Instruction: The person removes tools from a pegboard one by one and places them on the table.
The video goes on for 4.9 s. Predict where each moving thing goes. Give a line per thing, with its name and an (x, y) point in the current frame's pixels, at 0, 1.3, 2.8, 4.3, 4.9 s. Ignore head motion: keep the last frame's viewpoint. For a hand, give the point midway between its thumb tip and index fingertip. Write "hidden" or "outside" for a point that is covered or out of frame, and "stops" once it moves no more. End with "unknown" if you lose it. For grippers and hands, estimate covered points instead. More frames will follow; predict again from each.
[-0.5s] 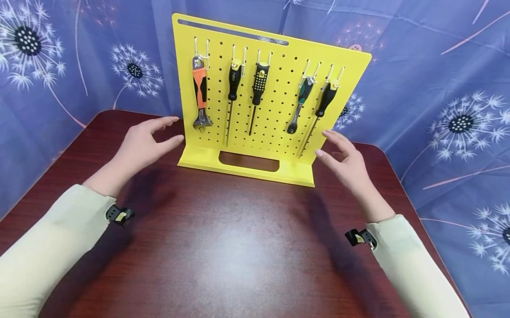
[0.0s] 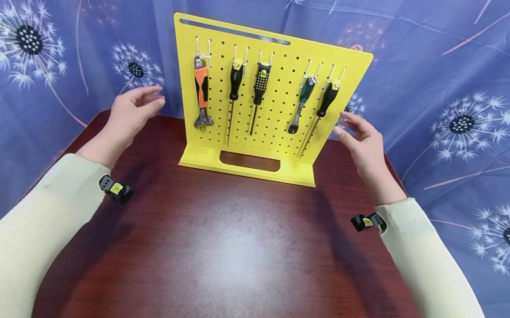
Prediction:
left hand: (166, 94) (181, 70) (190, 82) stops
right hand: (339, 120) (342, 101) (330, 98) (332, 101) (334, 102)

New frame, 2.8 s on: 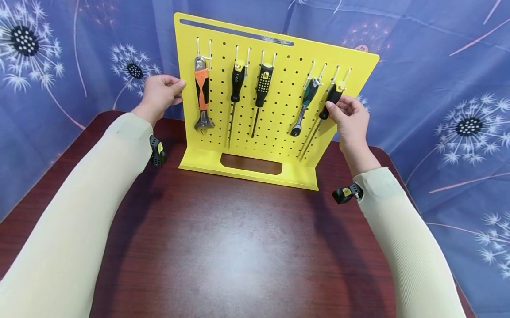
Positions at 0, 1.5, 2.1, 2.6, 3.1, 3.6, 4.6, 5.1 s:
long flathead screwdriver with black and yellow handle: (322, 119) (325, 126) (328, 127) (330, 129) (334, 130) (345, 137) (345, 164) (342, 174)
right hand: (334, 100) (337, 103) (339, 104) (340, 105) (345, 105) (358, 112) (356, 145) (352, 157)

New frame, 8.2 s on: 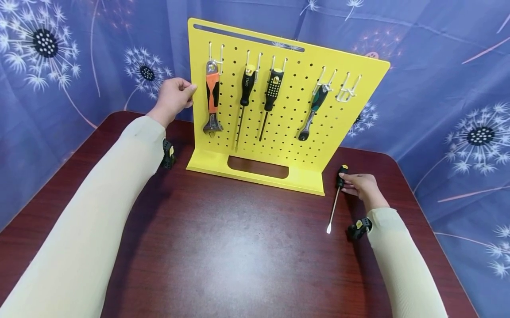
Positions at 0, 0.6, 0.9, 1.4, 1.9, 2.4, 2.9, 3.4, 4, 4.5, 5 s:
right hand: (344, 175) (343, 175) (345, 174) (360, 149) (358, 131) (333, 123) (325, 117) (319, 112) stops

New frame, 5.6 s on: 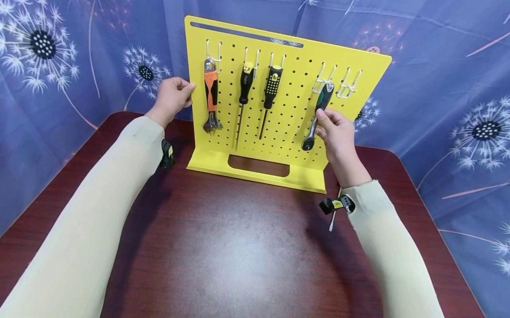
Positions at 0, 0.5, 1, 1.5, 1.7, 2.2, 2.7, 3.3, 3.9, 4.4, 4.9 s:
green-handled ratchet wrench: (318, 115) (320, 119) (324, 131) (337, 148) (341, 153) (350, 165) (353, 171) (354, 177) (355, 184) (356, 187) (354, 189)
right hand: (320, 111) (322, 114) (326, 126) (339, 142) (344, 147) (354, 157) (356, 164) (357, 170) (357, 178) (358, 180) (356, 182)

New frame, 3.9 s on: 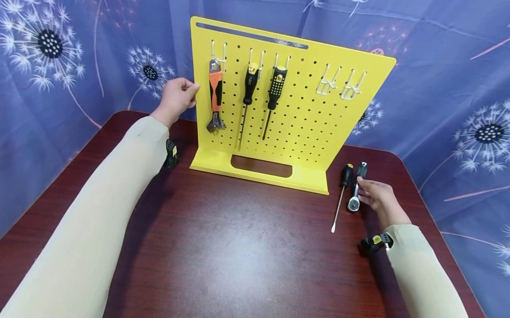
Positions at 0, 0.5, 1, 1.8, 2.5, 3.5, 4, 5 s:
right hand: (360, 180) (361, 182) (358, 184) (357, 186) (358, 187) (370, 177) (344, 138) (291, 112)

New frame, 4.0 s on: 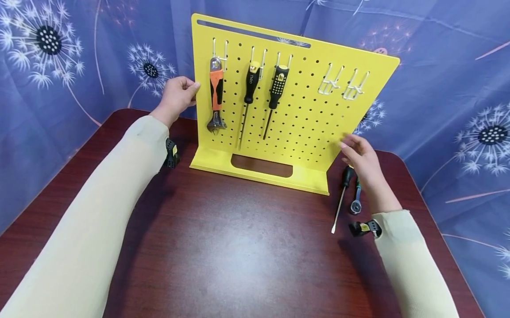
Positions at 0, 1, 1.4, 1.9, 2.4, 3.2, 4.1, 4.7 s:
screwdriver with yellow-dotted black handle: (274, 102) (274, 102) (274, 102) (274, 102) (274, 104) (273, 106) (282, 121) (316, 146)
right hand: (345, 138) (293, 112) (285, 104) (280, 98) (277, 98) (277, 101) (287, 117) (321, 141)

